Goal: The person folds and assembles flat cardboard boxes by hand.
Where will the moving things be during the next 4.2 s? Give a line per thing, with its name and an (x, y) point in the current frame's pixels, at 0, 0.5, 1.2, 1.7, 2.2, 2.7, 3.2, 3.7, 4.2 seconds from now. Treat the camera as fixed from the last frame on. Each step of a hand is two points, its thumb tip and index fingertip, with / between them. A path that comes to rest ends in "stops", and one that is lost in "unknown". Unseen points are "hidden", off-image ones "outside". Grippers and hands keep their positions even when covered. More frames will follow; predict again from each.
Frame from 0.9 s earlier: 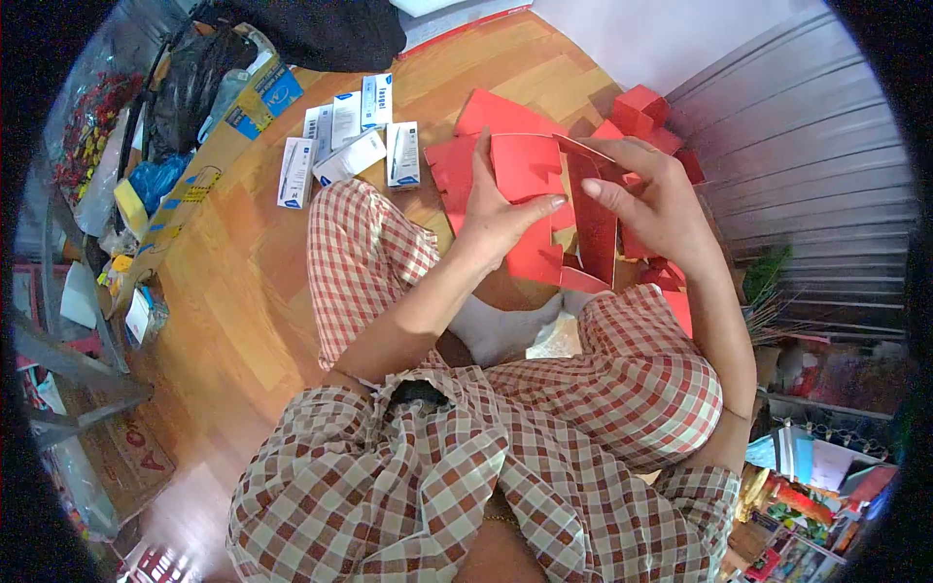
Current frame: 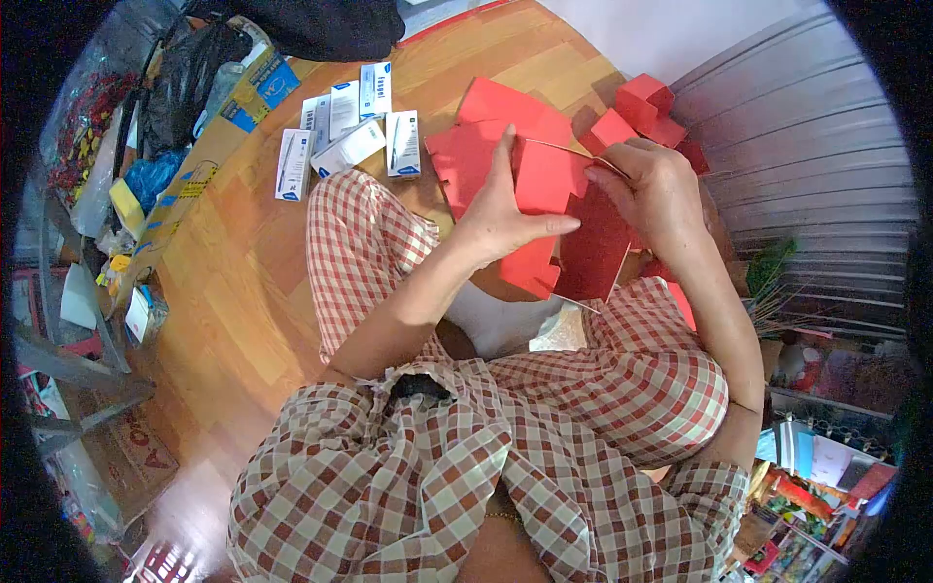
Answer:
red cardboard box: (569, 219) (555, 192) (528, 147) (551, 197) (564, 195) (559, 155) (565, 168) (556, 163) (551, 152)
left hand: (574, 224)/(505, 136) (545, 141)/(502, 121) (494, 97)/(476, 93) (534, 137)/(492, 103) (547, 162)/(535, 123) (495, 141)/(480, 101) (518, 122)/(483, 123) (514, 131)/(506, 123) (499, 120)/(497, 111)
right hand: (594, 174)/(612, 169) (587, 175)/(599, 149) (567, 218)/(560, 188) (579, 199)/(583, 153) (558, 224)/(559, 176) (638, 153)/(637, 136) (616, 170)/(609, 144) (631, 159)/(614, 128) (606, 179)/(611, 130)

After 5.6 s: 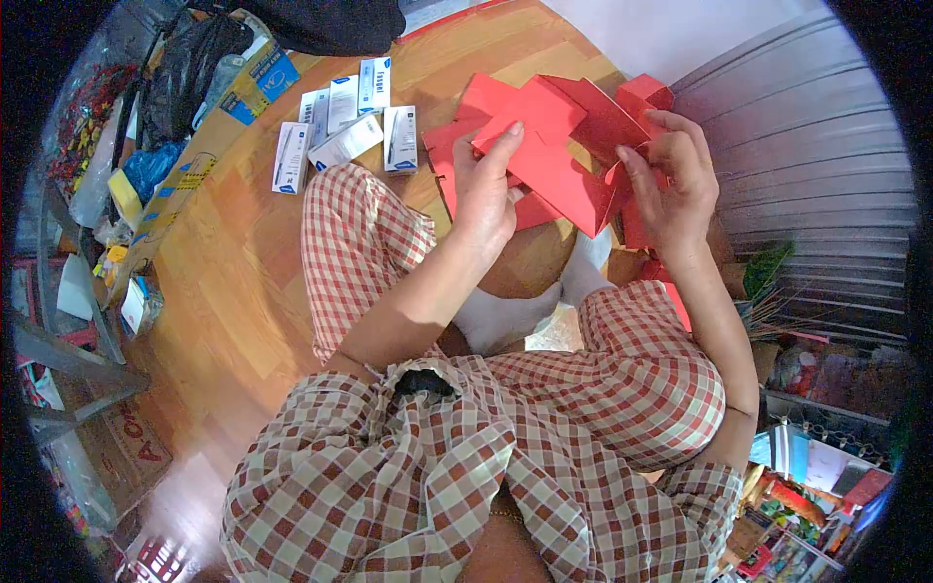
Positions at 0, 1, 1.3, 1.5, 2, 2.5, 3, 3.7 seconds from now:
red cardboard box: (561, 153) (569, 154) (558, 157) (557, 157) (550, 153) (545, 147) (553, 149) (537, 147)
left hand: (515, 124)/(495, 125) (525, 126)/(505, 120) (516, 124)/(492, 114) (519, 128)/(492, 120) (546, 152)/(491, 102) (556, 154)/(489, 93) (554, 168)/(493, 90) (527, 155)/(465, 84)
right hand: (623, 150)/(645, 134) (621, 151)/(634, 97) (587, 205)/(592, 120) (586, 190)/(584, 122) (580, 179)/(604, 110) (575, 172)/(606, 114) (578, 161)/(617, 116) (576, 155)/(608, 102)

